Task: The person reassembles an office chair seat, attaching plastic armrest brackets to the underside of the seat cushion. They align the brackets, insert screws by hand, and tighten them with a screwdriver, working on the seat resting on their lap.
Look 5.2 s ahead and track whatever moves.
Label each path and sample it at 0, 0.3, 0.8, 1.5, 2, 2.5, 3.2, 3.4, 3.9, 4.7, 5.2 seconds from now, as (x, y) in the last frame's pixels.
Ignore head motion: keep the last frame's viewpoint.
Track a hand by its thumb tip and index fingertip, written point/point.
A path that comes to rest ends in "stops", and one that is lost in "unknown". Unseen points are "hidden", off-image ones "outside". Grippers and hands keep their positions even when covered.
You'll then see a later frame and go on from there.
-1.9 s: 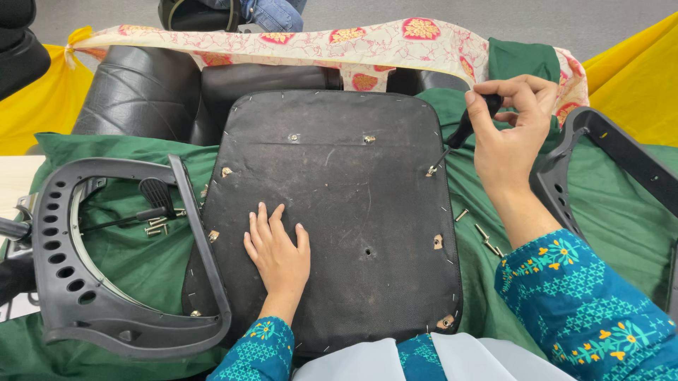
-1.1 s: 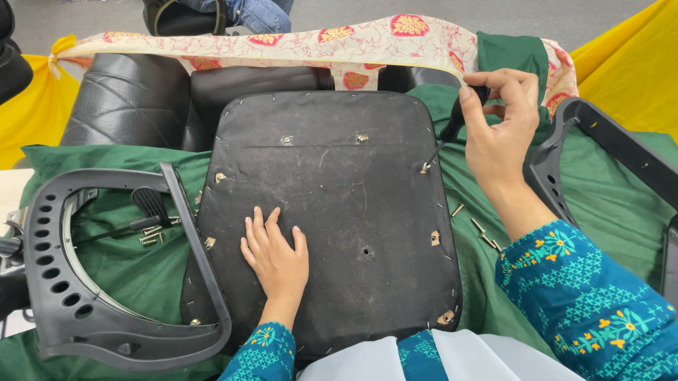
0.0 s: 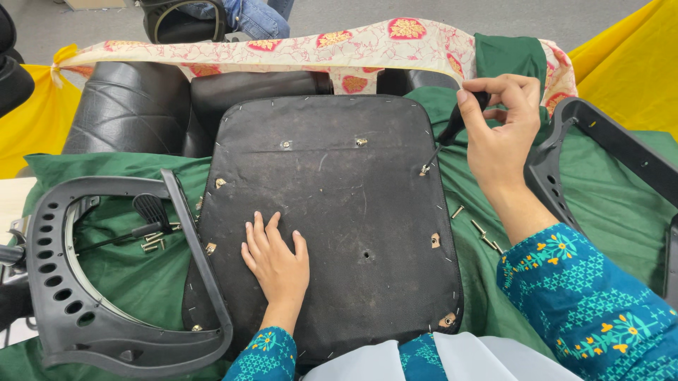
right hand: (461, 91)/(468, 86) (466, 95)/(473, 90) (478, 93)/(478, 78) (461, 101)/(471, 93) (474, 96)/(475, 82) (471, 98)/(474, 84) (478, 100)/(481, 86) (462, 101)/(474, 93) (480, 96)/(478, 83) (469, 101)/(478, 97) (482, 104)/(483, 88)

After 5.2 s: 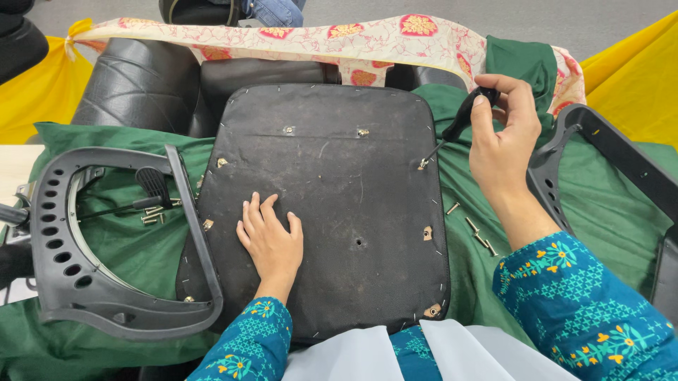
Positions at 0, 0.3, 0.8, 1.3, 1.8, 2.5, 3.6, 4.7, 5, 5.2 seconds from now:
black-handled screwdriver: (457, 126) (453, 125) (452, 125) (451, 125) (449, 126) (444, 134) (456, 123) (443, 126) stops
right hand: (480, 96)/(482, 81) (471, 100)/(473, 84) (460, 98)/(468, 91) (464, 99)/(471, 92) (457, 100)/(467, 95) (453, 110)/(464, 99) (468, 94)/(475, 85) (453, 97)/(461, 88) (458, 93)/(463, 78) (455, 95)/(464, 81)

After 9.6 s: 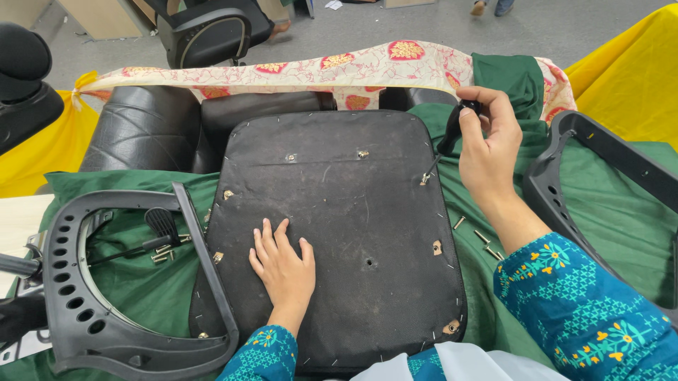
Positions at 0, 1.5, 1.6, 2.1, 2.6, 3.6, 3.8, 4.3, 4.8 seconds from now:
black-handled screwdriver: (447, 142) (445, 143) (446, 142) (445, 143) (445, 145) (456, 143) (458, 144) (485, 124) (434, 184)
silver screw: (425, 179) (424, 177) (424, 177) (423, 176) (425, 175) (422, 164) (419, 169) (422, 171) hidden
left hand: (301, 241)/(282, 222) (302, 241)/(281, 221) (302, 241)/(281, 221) (301, 240)/(281, 220) (303, 240)/(283, 220) (418, 192)/(417, 164) (419, 186)/(422, 169) (425, 173)/(417, 175) (427, 171)/(413, 176)
right hand: (463, 109)/(462, 97) (455, 116)/(461, 104) (461, 114)/(464, 101) (458, 114)/(465, 104) (446, 120)/(462, 106) (448, 127)/(468, 102) (452, 131)/(473, 118) (509, 132)/(517, 134) (442, 202)/(446, 184)

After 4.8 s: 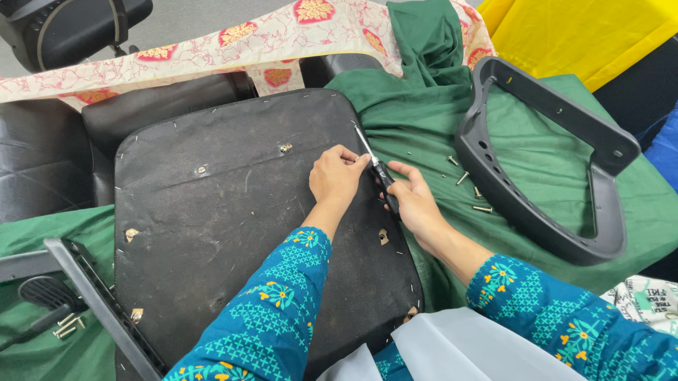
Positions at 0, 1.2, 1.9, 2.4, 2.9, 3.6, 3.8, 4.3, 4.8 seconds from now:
right hand: (390, 188)/(390, 165) (370, 197)/(377, 168) stops

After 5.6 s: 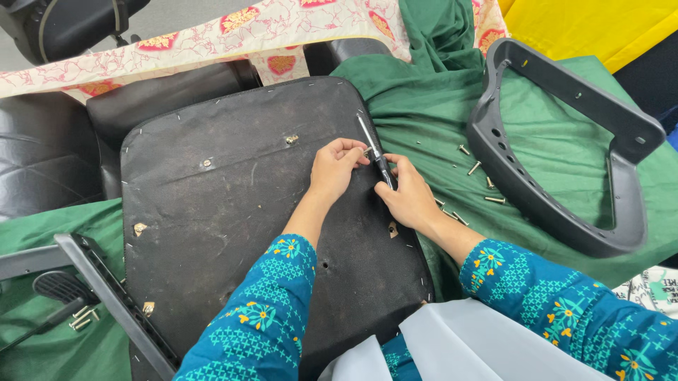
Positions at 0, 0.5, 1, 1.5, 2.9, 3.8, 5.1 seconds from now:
black-handled screwdriver: (379, 160) (387, 174) (424, 159) (476, 188) (393, 229) (386, 207) (377, 201)
silver screw: (367, 151) (364, 179) hidden hidden hidden hidden hidden
left hand: (360, 148)/(365, 147) (360, 181)/(363, 175) (389, 227)/(370, 196) (391, 243)/(370, 208) (338, 272)/(299, 244) (326, 221)/(287, 191) (306, 144)/(295, 149)
right hand: (380, 185)/(389, 157) (367, 180)/(374, 180) (402, 169)/(409, 169) (460, 194)/(470, 192) (381, 237)/(375, 234) (371, 212)/(370, 216) (363, 205)/(360, 209)

